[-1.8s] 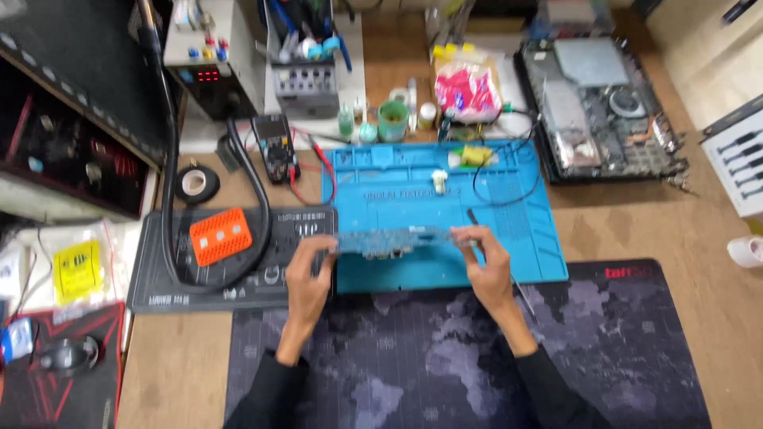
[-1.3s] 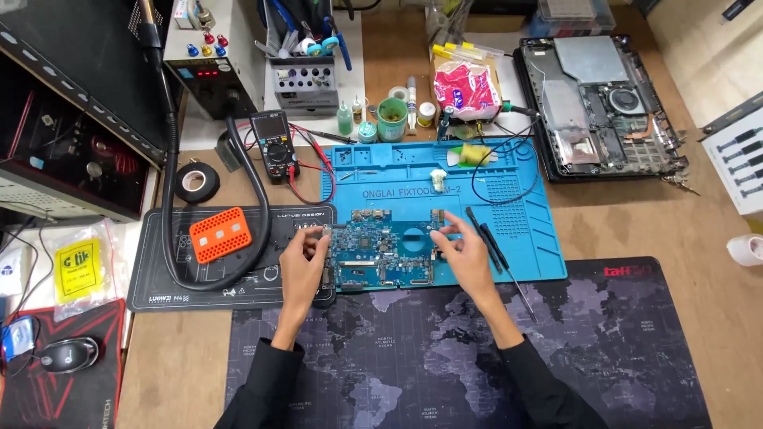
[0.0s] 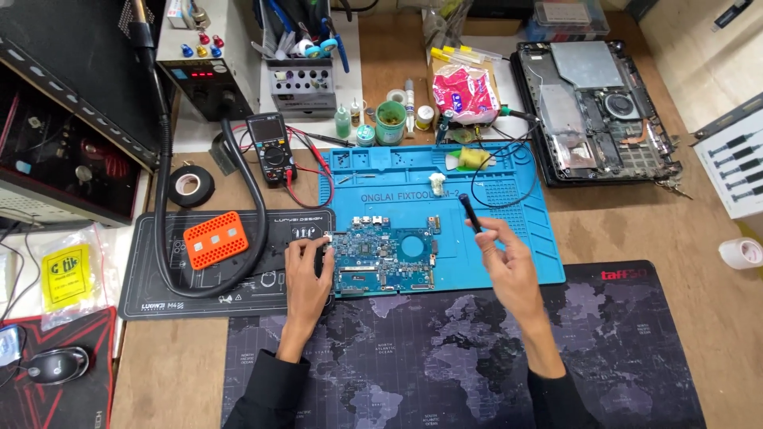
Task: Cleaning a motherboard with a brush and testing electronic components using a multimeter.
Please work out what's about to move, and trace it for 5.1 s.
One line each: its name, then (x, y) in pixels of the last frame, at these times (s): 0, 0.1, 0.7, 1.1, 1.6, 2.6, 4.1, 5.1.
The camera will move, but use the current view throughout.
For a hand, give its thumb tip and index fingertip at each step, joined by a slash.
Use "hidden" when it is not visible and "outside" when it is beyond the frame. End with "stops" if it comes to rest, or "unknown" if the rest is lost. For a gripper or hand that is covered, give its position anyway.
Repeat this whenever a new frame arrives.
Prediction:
dark-handled screwdriver: (479, 230) (460, 233) (397, 202) (244, 19) outside (184, 8) hidden hidden
left hand: (328, 250)/(328, 242) (328, 250)/(328, 243) (330, 251)/(327, 243) (327, 251)/(325, 244) (325, 247)/(326, 238) (326, 246)/(326, 237) (329, 224)/(329, 224) (332, 225)/(324, 233)
right hand: (481, 235)/(466, 224) (464, 239)/(450, 229) (424, 221)/(421, 203) (362, 57)/(362, 49) (289, 43)/(290, 32) (261, 55)/(257, 43) (427, 226)/(419, 218) (438, 223)/(434, 213)

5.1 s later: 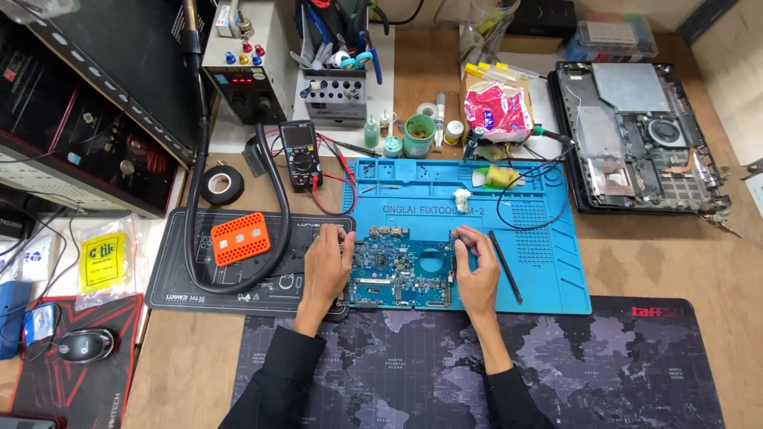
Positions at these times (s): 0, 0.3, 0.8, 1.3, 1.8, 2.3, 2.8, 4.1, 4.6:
blue laptop motherboard: (399, 269) (398, 270) (396, 269) (394, 269) (395, 269) (395, 270) (394, 250) stops
left hand: (353, 234)/(344, 241) (349, 234)/(344, 243) (345, 230)/(342, 239) (343, 230)/(343, 240) (331, 228)/(338, 238) (328, 232)/(340, 236) (331, 227)/(342, 229) (338, 229)/(347, 225) (341, 231)/(348, 226)
right hand: (459, 241)/(456, 230) (460, 242)/(459, 229) (455, 243)/(456, 231) (455, 242)/(455, 228) (454, 243)/(456, 231) (458, 241)/(455, 235) (459, 222)/(455, 218) (464, 229)/(459, 221) (463, 228)/(456, 222)

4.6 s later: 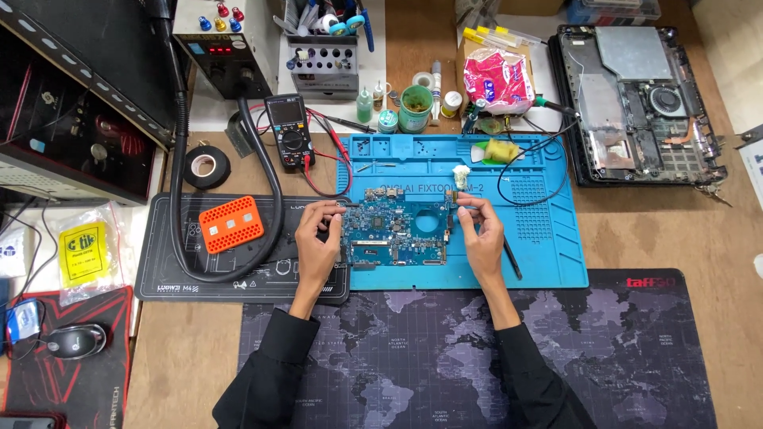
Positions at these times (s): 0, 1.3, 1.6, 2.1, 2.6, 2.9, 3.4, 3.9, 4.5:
blue laptop motherboard: (391, 230) (386, 223) (387, 220) (389, 229) (391, 229) (389, 224) (383, 218) (362, 224) (355, 228)
green plastic cup: (415, 107) (415, 106) (416, 105) (397, 163) (414, 168) (406, 166) stops
right hand: (464, 208)/(457, 202) (404, 122)/(433, 101) (403, 122)/(432, 101) (386, 181)/(403, 154) (403, 181)/(440, 140) (379, 136)/(384, 127) (339, 92)/(355, 104) (336, 137)/(338, 118) (342, 130)/(341, 116)

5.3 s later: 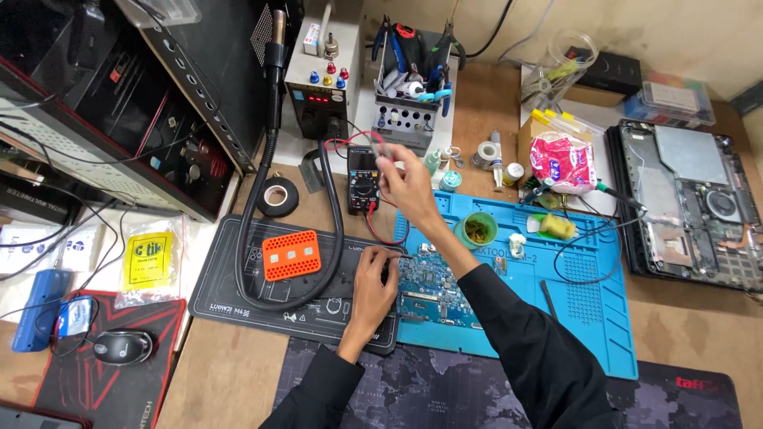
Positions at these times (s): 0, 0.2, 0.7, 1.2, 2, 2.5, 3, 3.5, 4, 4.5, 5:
blue laptop motherboard: (432, 290) (433, 296) (434, 294) (439, 299) (452, 302) (437, 298) (477, 309) stops
black digital multimeter: (362, 179) (362, 179) (362, 179) (362, 179) (362, 179) (362, 179) (362, 179) (363, 177) (363, 180) (385, 282) (410, 305)
red multimeter probe: (384, 155) (405, 153) (380, 178) (435, 213) (423, 176) (463, 246) (522, 301) outside (481, 361) outside outside
black multimeter probe: (387, 160) (409, 157) (376, 175) (439, 197) (418, 172) (458, 235) (504, 281) (448, 428) (468, 347) (482, 364) (500, 387)
left hand: (393, 258)/(400, 258) (394, 260)/(400, 260) (395, 261)/(400, 262) (395, 261)/(401, 264) (394, 261)/(400, 265) (394, 262)/(401, 264) (342, 245)/(352, 243) (368, 185)/(360, 191) (369, 175)/(359, 160) (392, 275)/(385, 252) (395, 285)/(425, 279)
right hand: (379, 160)/(374, 145) (397, 152)/(393, 143) (366, 176)/(359, 166) (427, 194)/(426, 179) (413, 178)/(399, 158) (450, 238)/(436, 219) (490, 295)/(478, 291) (434, 417)/(452, 427) (465, 358)/(445, 343) (459, 347)/(453, 337) (415, 331)/(412, 323)

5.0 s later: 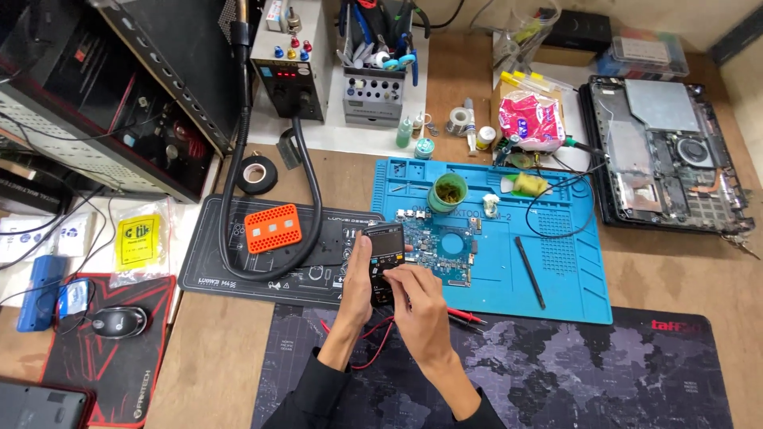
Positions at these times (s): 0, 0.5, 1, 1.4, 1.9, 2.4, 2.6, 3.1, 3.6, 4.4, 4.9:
black digital multimeter: (386, 261) (394, 258) (392, 256) (390, 262) (393, 266) (384, 262) (384, 255) (379, 243) (348, 189) (348, 162) (349, 164)
red multimeter probe: (463, 316) (463, 316) (463, 316) (463, 316) (463, 316) (448, 316) (444, 316) (438, 315) (498, 348) (444, 326) (518, 420)
black multimeter probe: (460, 322) (460, 322) (460, 322) (460, 322) (447, 317) (437, 313) (434, 311) (434, 309) (507, 357) (452, 340) (466, 348)
left hand: (366, 237)/(398, 234) (372, 238)/(377, 220) (372, 237)/(395, 222) (367, 245)/(361, 230) (370, 242)/(367, 235) (362, 239)/(358, 229) (362, 231)/(365, 219) (395, 241)/(377, 200) (350, 177)/(345, 159) (352, 159)/(330, 138) (382, 248)/(358, 231)
right hand: (389, 281)/(385, 274) (395, 277)/(395, 271) (396, 272)/(396, 270) (398, 275)/(396, 277) (406, 264)/(406, 249) (424, 304)/(427, 300) (435, 319)/(436, 312) (433, 321)/(432, 308) (485, 354)/(478, 347) (443, 342)/(437, 337) (504, 395)/(511, 390)

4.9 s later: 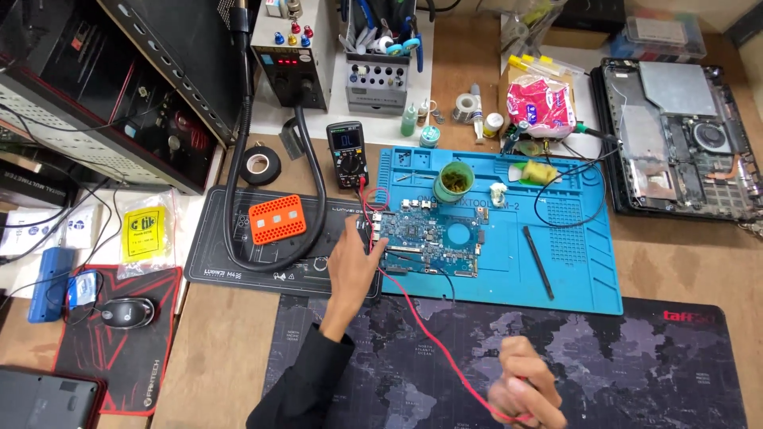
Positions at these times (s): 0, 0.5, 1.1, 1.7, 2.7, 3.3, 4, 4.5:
red multimeter probe: (521, 411) (480, 347) (439, 286) (513, 299) (602, 292) (531, 300) (513, 312) (513, 312)
black multimeter probe: (469, 338) (485, 347) (445, 304) (517, 310) (341, 321) (347, 322) stops
left hand: (384, 238)/(360, 222) (357, 245)/(361, 235) (314, 312)/(306, 303) (360, 294)/(357, 277) (245, 274)/(262, 275) (317, 308)/(318, 275) (355, 208)/(365, 201) (369, 206)/(376, 211)
right hand: (508, 385)/(515, 380) (477, 340)/(468, 329) (433, 308)/(432, 295) (507, 306)/(503, 309) (645, 287)/(602, 292) (534, 319)/(514, 299) (368, 211)/(382, 230) (385, 223)/(383, 247)

